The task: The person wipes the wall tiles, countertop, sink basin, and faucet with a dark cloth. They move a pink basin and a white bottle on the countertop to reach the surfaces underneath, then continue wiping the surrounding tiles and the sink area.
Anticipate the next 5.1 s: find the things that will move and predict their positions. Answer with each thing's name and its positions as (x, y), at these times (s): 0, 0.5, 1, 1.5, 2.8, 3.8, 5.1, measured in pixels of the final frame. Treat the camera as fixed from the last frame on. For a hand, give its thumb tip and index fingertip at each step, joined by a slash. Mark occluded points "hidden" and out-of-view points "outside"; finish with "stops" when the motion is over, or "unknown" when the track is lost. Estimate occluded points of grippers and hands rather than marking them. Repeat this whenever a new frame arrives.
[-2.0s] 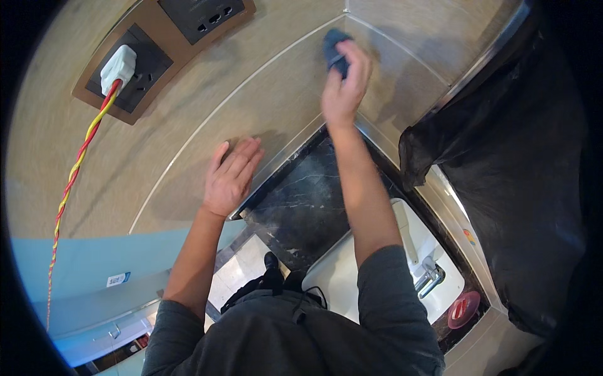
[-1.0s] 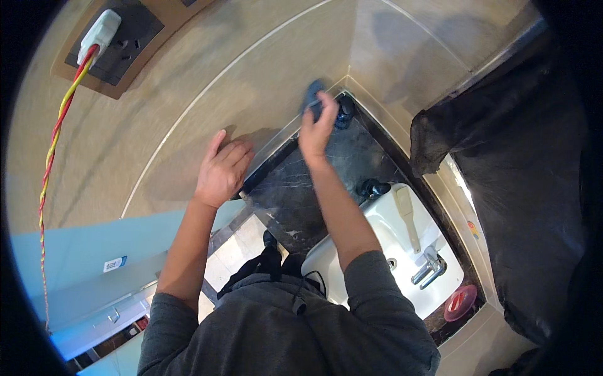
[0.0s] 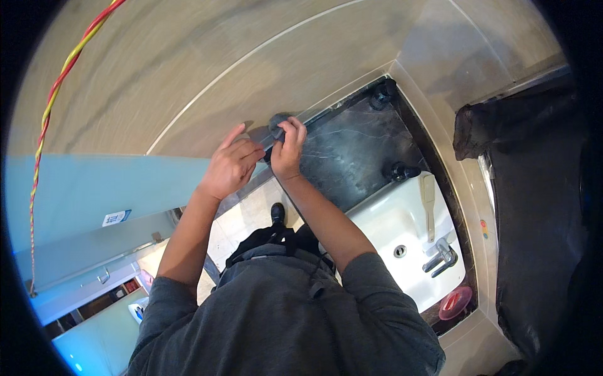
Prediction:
dark blue-grey cloth: (278, 127) (253, 138) (214, 125) (155, 113) (262, 62) outside outside
left hand: (251, 162)/(262, 154) (233, 169)/(241, 161) (193, 175)/(197, 169) (160, 165)/(147, 160) (229, 139)/(239, 122) (365, 55)/(392, 28) (351, 69)/(360, 57)
right hand: (279, 138)/(282, 119) (253, 151)/(252, 138) (215, 140)/(203, 134) (163, 128)/(138, 134) (262, 83)/(257, 63) outside outside

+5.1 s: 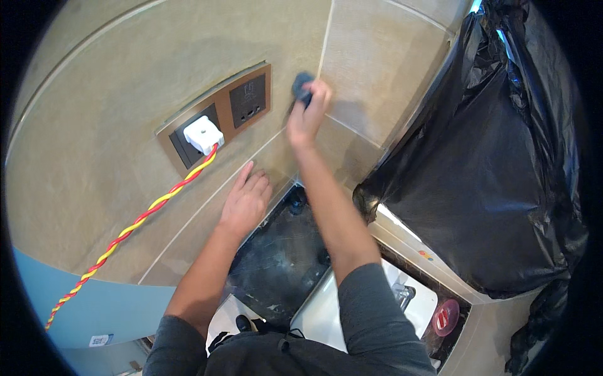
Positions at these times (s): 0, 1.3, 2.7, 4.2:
dark blue-grey cloth: (302, 88) (280, 65) (210, 18) (64, 155)
left hand: (264, 196)/(268, 185) (269, 195)/(275, 179) (254, 188)/(262, 157) (173, 263)/(171, 248)
right hand: (300, 100)/(303, 87) (286, 78)/(281, 55) (228, 38)/(200, 15) (88, 167)/(62, 184)

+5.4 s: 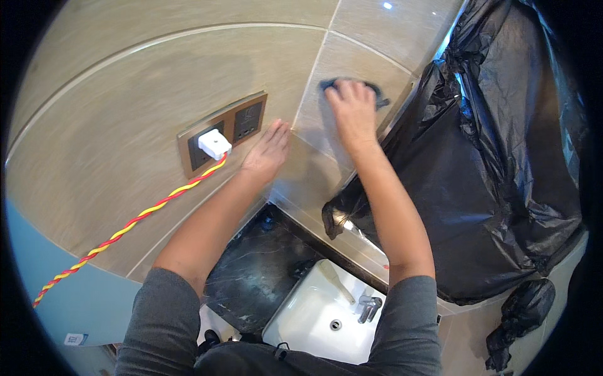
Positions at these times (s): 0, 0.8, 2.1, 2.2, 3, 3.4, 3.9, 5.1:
dark blue-grey cloth: (352, 89) (325, 124) (299, 172) (303, 170) (287, 185) (306, 199) (344, 238) (377, 264)
left hand: (277, 155)/(285, 137) (274, 155)/(279, 138) (254, 189)/(257, 173) (253, 188)/(256, 173) (252, 198)/(254, 185) (263, 213)/(265, 203) (272, 269)/(277, 262) (367, 274)/(375, 261)
right hand: (332, 103)/(332, 94) (310, 137)/(306, 121) (287, 184)/(286, 177) (291, 182)/(290, 174) (276, 196)/(274, 187) (292, 215)/(291, 210) (331, 248)/(327, 239) (378, 277)/(375, 271)

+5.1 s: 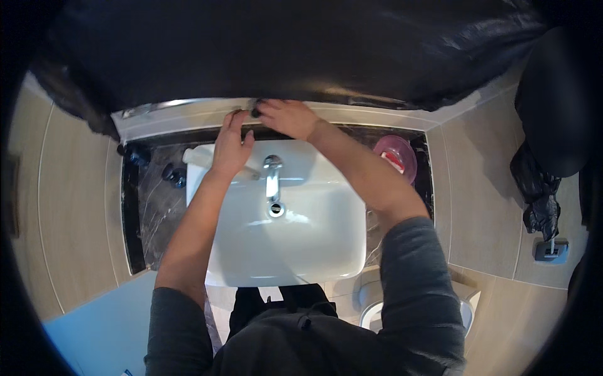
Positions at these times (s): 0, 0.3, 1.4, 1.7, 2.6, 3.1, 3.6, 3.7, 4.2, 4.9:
dark blue-grey cloth: (260, 108) (318, 112) (378, 115) (441, 95) (437, 93) (455, 93) (459, 96) (451, 98) (468, 129) (463, 147)
left hand: (247, 131)/(244, 110) (267, 118)/(265, 95) (363, 121)/(377, 106) (373, 125)/(387, 109) (370, 135)/(382, 118) (424, 126)/(439, 107) (437, 111)/(455, 94) (432, 119)/(451, 99) (437, 160)/(450, 137) (445, 174)/(456, 147)
right hand: (274, 123)/(267, 118) (328, 125)/(320, 119) (375, 117)/(388, 107) (433, 102)/(448, 93) (433, 100)/(442, 85) (455, 103)/(459, 89) (451, 99)/(463, 93) (448, 106)/(455, 97) (455, 129)/(457, 120) (449, 150)/(452, 142)

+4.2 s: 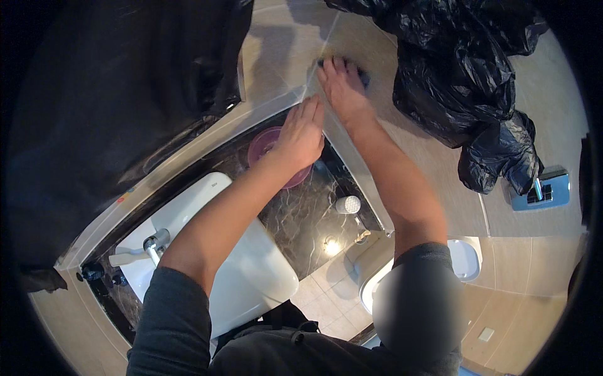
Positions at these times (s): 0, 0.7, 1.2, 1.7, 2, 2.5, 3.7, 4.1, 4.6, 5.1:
dark blue-grey cloth: (347, 72) (350, 97) (381, 120) (363, 146) (403, 140) (446, 152) (383, 201) (406, 214) (466, 194) (469, 183)
left hand: (318, 136)/(320, 100) (333, 148)/(329, 109) (360, 171)/(368, 131) (350, 189)/(353, 152) (381, 193)/(397, 160) (420, 213)/(447, 184) (371, 242)/(384, 215) (389, 254)/(405, 236) (436, 249)/(459, 230) (425, 195)/(448, 165)
right hand: (329, 82)/(327, 71) (332, 113)/(332, 100) (361, 132)/(361, 116) (346, 159)/(347, 146) (382, 158)/(385, 133) (428, 165)/(431, 140) (370, 212)/(372, 197) (395, 222)/(396, 209) (447, 203)/(451, 189) (449, 182)/(458, 167)

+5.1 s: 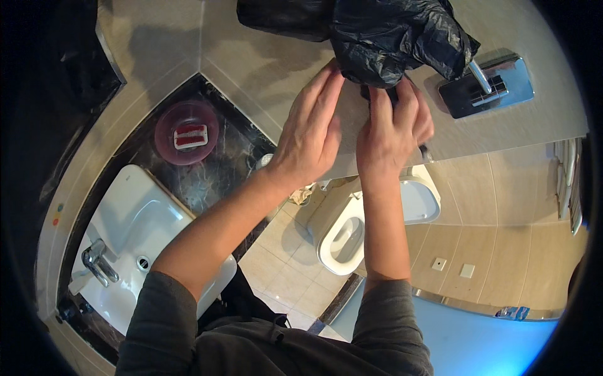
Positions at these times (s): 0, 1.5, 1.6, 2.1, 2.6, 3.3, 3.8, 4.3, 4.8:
dark blue-grey cloth: (388, 100) (173, 210) (187, 221) (223, 249) (208, 188) (235, 182) (218, 176) (203, 169) (188, 163)
pink basin with red scrub brush: (187, 133) (187, 133) (187, 133) (187, 133) (187, 133) (194, 132) (193, 136) (188, 176) (121, 213)
left hand: (333, 125)/(349, 81) (235, 262)/(225, 241) (236, 265)/(229, 244) (231, 292)/(231, 276) (215, 239)/(218, 226) (195, 151)/(196, 153) (189, 163)/(188, 161) (168, 206)/(170, 200) (122, 243)/(132, 234)
right hand: (361, 104)/(367, 83) (193, 212)/(170, 209) (206, 223)/(184, 220) (237, 253)/(218, 248) (217, 195)/(203, 187) (232, 193)/(223, 176) (234, 150)/(233, 136) (226, 191)/(217, 176) (198, 178)/(185, 162)

